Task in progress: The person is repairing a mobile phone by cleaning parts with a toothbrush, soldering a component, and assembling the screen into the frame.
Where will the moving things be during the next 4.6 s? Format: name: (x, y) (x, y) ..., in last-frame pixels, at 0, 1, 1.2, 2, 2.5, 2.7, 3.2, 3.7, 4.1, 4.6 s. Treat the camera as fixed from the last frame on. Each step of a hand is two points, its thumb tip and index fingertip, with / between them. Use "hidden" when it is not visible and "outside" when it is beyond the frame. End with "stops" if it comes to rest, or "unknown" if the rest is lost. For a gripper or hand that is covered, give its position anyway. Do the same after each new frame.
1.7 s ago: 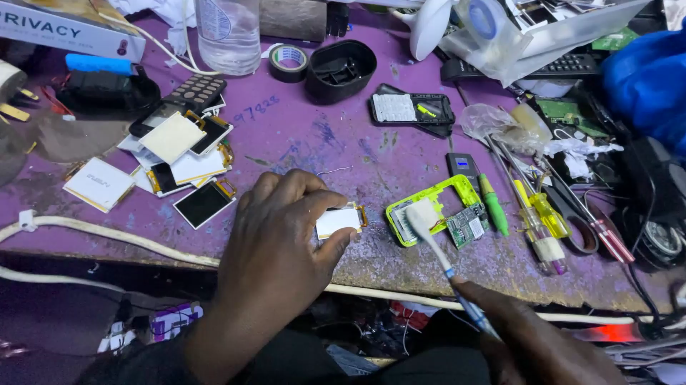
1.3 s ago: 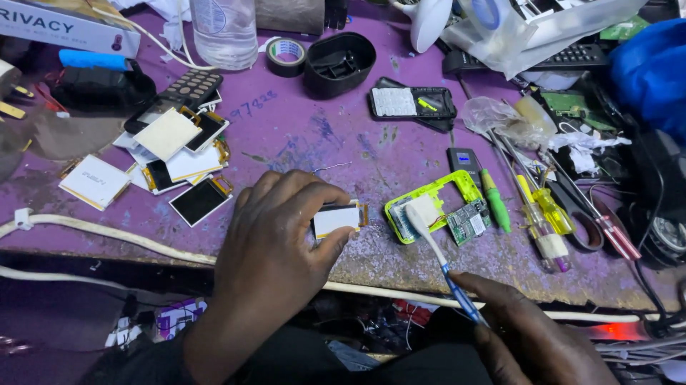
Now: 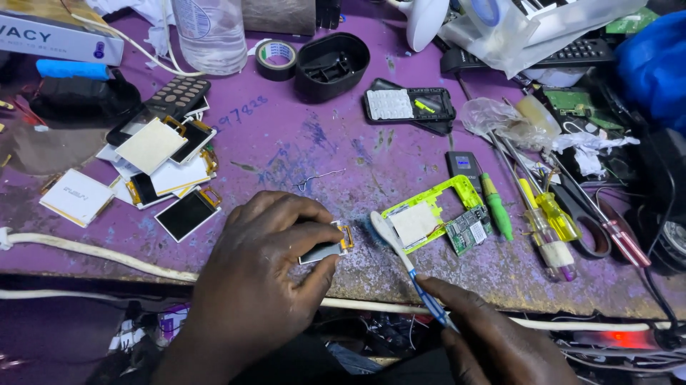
blue and white toothbrush: (418, 283) (402, 292) (382, 266) (387, 269) (380, 222) (362, 162) (325, 130) stops
small white-backed LCD screen: (325, 246) (318, 228) (316, 233) (318, 232) (322, 234) (330, 252) (326, 213) (422, 253) (458, 283) (460, 283)
soldering iron with glowing red handle: (620, 339) (620, 339) (620, 339) (620, 339) (620, 339) (620, 339) (620, 339) (620, 339) (632, 336) outside
left hand: (335, 259)/(342, 239) (337, 254)/(342, 246) (337, 254)/(342, 249) (340, 249)/(338, 252) (340, 253)/(345, 248) (346, 253)/(349, 229) (328, 219)/(329, 197) (404, 249)/(426, 237) (462, 297)/(485, 269) (467, 296)/(486, 256)
right hand: (448, 340)/(425, 277) (394, 361)/(390, 287) (392, 357)/(383, 271) (409, 354)/(387, 275) (406, 287)/(380, 230) (389, 210)/(358, 169) (479, 295)/(450, 266) (606, 366)/(598, 352) (618, 350)/(632, 351) (671, 347)/(678, 354)

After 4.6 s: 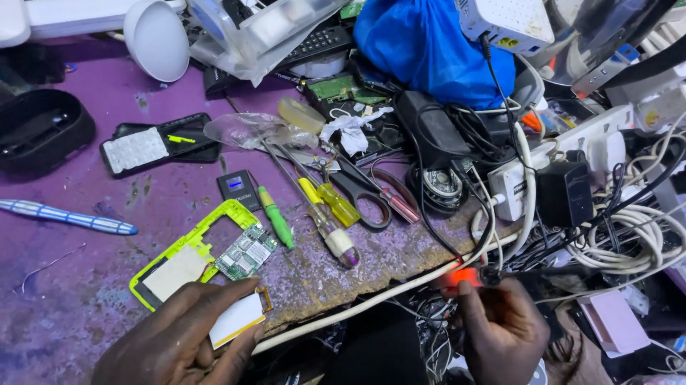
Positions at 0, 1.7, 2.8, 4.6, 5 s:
small white-backed LCD screen: (238, 319) (255, 276) stops
soldering iron with glowing red handle: (472, 278) (217, 321) outside (459, 202) (431, 230)
left hand: (253, 327)/(259, 277) outside outside outside (230, 315)/(220, 265)
right hand: (462, 283)/(468, 287) (314, 362)/(278, 303) outside (458, 72)/(472, 87) (475, 210)/(441, 217)

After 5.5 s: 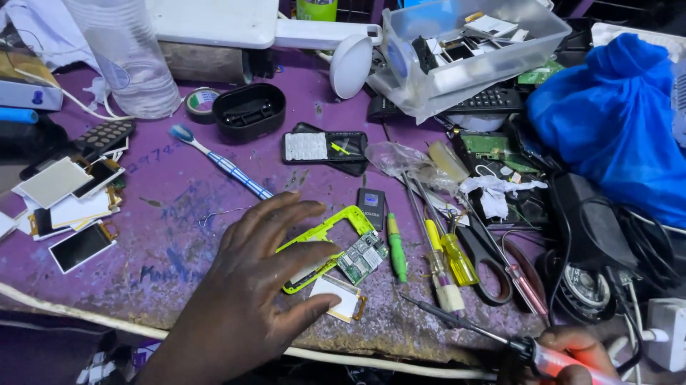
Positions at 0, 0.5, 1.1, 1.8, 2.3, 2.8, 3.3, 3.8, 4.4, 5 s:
small white-backed LCD screen: (338, 298) (338, 298) (319, 310) (282, 293) (303, 312) (319, 319) (295, 291) (315, 296) (311, 315) (321, 334)
soldering iron with glowing red handle: (525, 351) (538, 353) (374, 232) (388, 262) (432, 287) (411, 291) (419, 272) (429, 278) (418, 268) (408, 277)
green phone circuit board: (362, 257) (362, 257) (342, 266) (346, 290) (354, 290) (344, 278) (339, 283) (363, 297) (352, 277) (347, 286)
left hand: (336, 302)/(340, 251) (332, 333)/(345, 282) (314, 336)/(304, 298) (272, 319)/(275, 270) (291, 341)/(302, 289) (315, 330)/(327, 290) (297, 312)/(288, 258) (313, 309)/(318, 259) (310, 288)/(316, 279) (337, 336)/(325, 294)
right hand: (568, 367)/(545, 346) outside/(640, 337) (337, 321)/(348, 293) (346, 322)/(350, 311) (365, 354)/(383, 340) (327, 354)/(350, 335) (343, 331)/(364, 309) (369, 309)/(361, 282) (366, 327)/(362, 295) (358, 320)/(358, 309)

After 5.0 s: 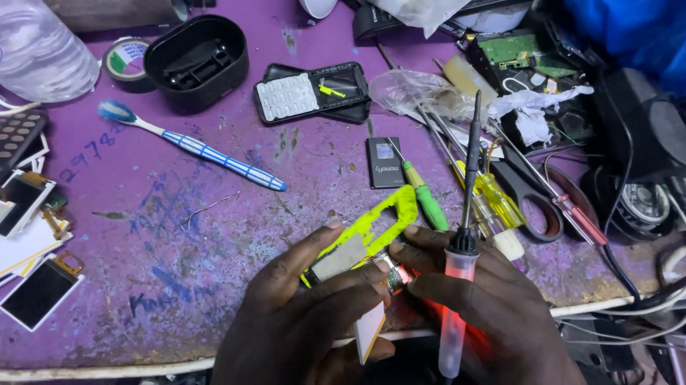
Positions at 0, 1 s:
small white-backed LCD screen: (370, 327) (381, 301)
left hand: (393, 330)/(374, 294) (405, 326)/(378, 253)
right hand: (413, 308)/(409, 294) (415, 342)/(407, 286)

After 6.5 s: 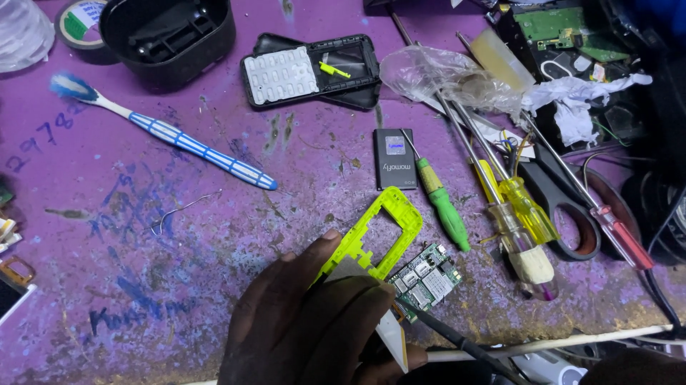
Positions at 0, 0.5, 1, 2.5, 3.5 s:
soldering iron with glowing red handle: hidden hidden (549, 351) (494, 318) (499, 318)
left hand: (395, 343)/(380, 300) (394, 349)/(383, 300) (402, 348)/(385, 300) (403, 357)/(389, 301) (402, 357)/(389, 298)

